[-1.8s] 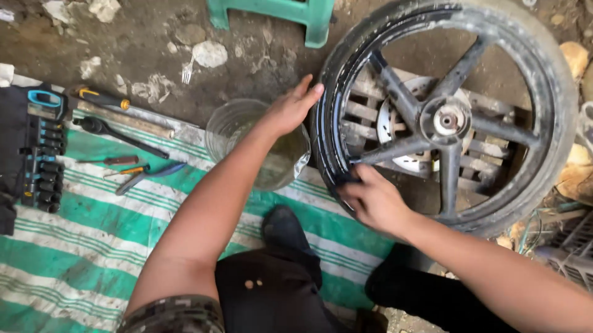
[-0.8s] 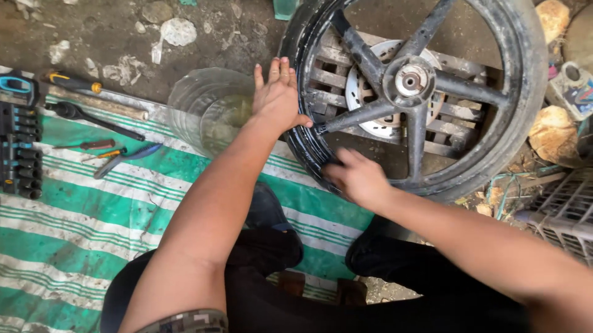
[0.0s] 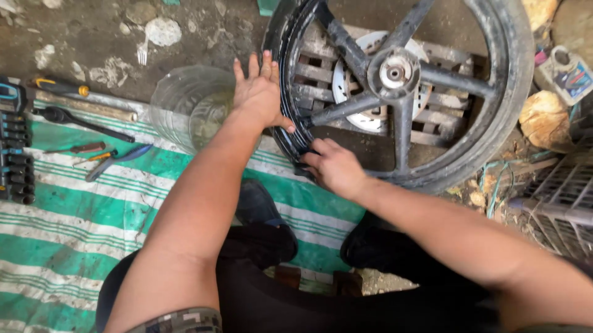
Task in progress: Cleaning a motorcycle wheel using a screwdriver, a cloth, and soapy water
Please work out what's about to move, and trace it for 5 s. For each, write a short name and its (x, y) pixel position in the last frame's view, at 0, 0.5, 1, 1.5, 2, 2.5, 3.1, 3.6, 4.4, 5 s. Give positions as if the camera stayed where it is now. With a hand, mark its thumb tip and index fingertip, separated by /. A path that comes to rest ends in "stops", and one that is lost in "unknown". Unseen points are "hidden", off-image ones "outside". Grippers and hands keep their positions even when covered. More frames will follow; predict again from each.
dark cleaning cloth: (304, 165) (301, 160) (436, 184) (314, 182) (436, 169) (476, 109) (496, 14) outside outside (488, 18)
left hand: (295, 131)/(274, 62) (294, 130)/(274, 62) (298, 133)/(272, 64) (296, 137)/(271, 67) (296, 136)/(271, 66) (296, 137)/(272, 68) (296, 156)/(274, 71) (296, 163)/(274, 71) (302, 160)/(277, 77) (302, 160)/(277, 71)
right hand: (309, 170)/(307, 165) (307, 167)/(307, 160) (457, 192)/(431, 195) (320, 187)/(319, 184) (432, 166)/(437, 163) (477, 119)/(488, 106) (486, 17)/(509, 12) outside outside outside

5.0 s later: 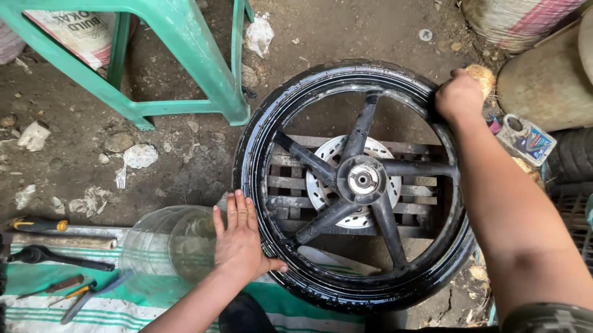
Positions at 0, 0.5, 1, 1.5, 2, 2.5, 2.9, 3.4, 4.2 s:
dark cleaning cloth: (436, 107) (282, 79) (437, 103) (332, 59) (466, 218) (452, 104) (454, 116) (500, 227) (474, 208)
right hand: (445, 92)/(445, 83) (292, 77)/(275, 60) (446, 93)/(449, 84) (338, 53)/(330, 41) (475, 199)/(489, 175) (452, 92)/(456, 66) (457, 106)/(460, 78) (519, 214)/(524, 211) (475, 213)/(488, 194)

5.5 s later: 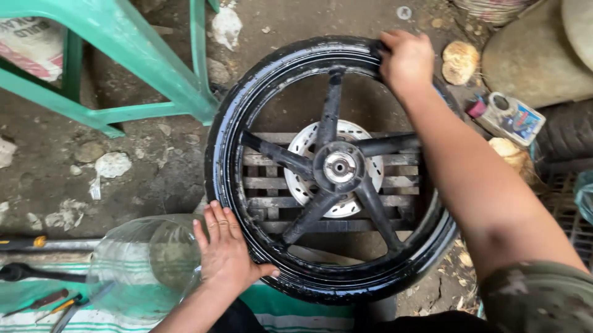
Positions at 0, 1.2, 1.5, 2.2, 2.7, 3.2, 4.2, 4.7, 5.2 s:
dark cleaning cloth: (381, 53) (408, 93) (410, 103) (421, 109) (346, 64) (388, 82) (330, 83) (316, 90) (270, 107)
left hand: (280, 272)/(224, 209) (268, 264)/(226, 199) (275, 265)/(225, 201) (275, 266)/(226, 201) (274, 267)/(227, 202) (273, 266)/(219, 204) (263, 267)/(225, 199) (263, 266)/(224, 195) (258, 265)/(222, 195)
right hand: (385, 54)/(379, 44) (413, 96)/(409, 89) (418, 106)/(408, 100) (427, 116)/(424, 108) (349, 68)/(343, 61) (390, 91)/(390, 84) (331, 68)/(328, 65) (316, 75)/(327, 56) (269, 107)/(272, 100)

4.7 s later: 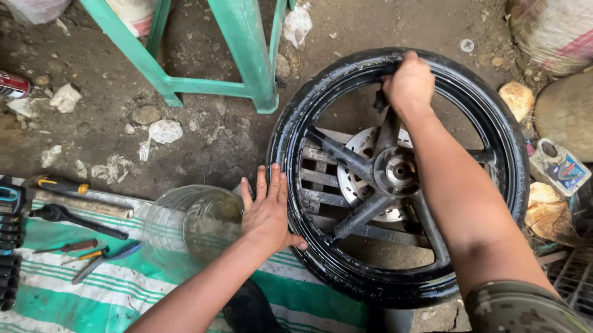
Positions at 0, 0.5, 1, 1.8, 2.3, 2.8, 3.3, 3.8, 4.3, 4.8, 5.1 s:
dark cleaning cloth: (382, 95) (336, 102) (352, 92) (397, 99) (394, 98) (420, 86) (402, 119) (382, 115) (304, 136) (306, 174) (320, 132)
left hand: (306, 247)/(282, 173) (303, 244)/(281, 173) (302, 241)/(282, 167) (301, 241)/(281, 167) (303, 240)/(285, 165) (302, 238)/(283, 166) (302, 238)/(283, 164) (302, 236)/(283, 164) (307, 236)/(285, 163) stops
right hand: (386, 81)/(400, 66) (336, 102)/(340, 96) (349, 97)/(351, 92) (414, 80)/(424, 79) (413, 86)/(417, 84) (418, 93)/(429, 78) (399, 120)/(398, 110) (381, 116)/(374, 111) (308, 155)/(301, 147) (306, 177)/(299, 162) (314, 149)/(311, 134)

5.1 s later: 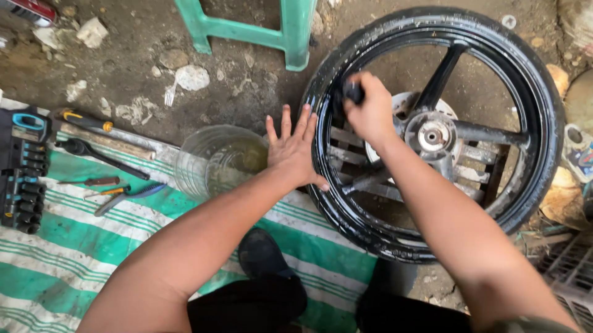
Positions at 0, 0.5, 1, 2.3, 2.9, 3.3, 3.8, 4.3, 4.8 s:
dark cleaning cloth: (352, 93) (342, 181) (347, 204) (364, 137) (338, 175) (331, 175) (383, 225) (365, 222) (366, 232)
right hand: (344, 111)/(342, 95) (343, 182)/(339, 168) (352, 207)/(344, 193) (356, 146)/(356, 126) (337, 185)/(334, 172) (334, 183)/(337, 177) (401, 250)/(385, 230) (370, 239)/(364, 219) (371, 235)/(370, 227)

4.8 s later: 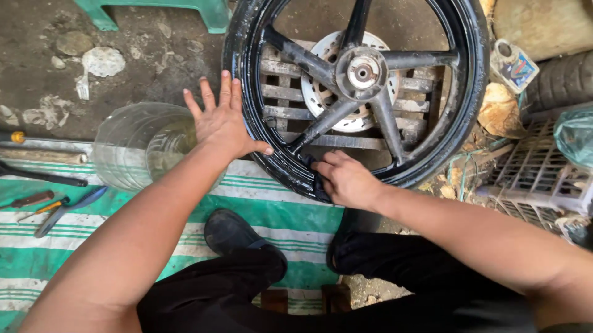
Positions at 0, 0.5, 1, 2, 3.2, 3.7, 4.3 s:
dark cleaning cloth: (320, 180) (345, 184) (441, 115) (409, 150) (166, 153) (183, 159) (186, 162)
left hand: (269, 150)/(233, 81) (269, 151)/(233, 81) (271, 153)/(232, 78) (271, 153)/(233, 83) (137, 134)/(148, 128) (151, 133)/(169, 136) (142, 108)/(161, 122)
right hand: (325, 181)/(323, 174) (365, 197)/(357, 189) (447, 142)/(448, 135) (422, 170)/(424, 168) (175, 138)/(175, 131) (219, 156)/(215, 145) (199, 173)/(195, 160)

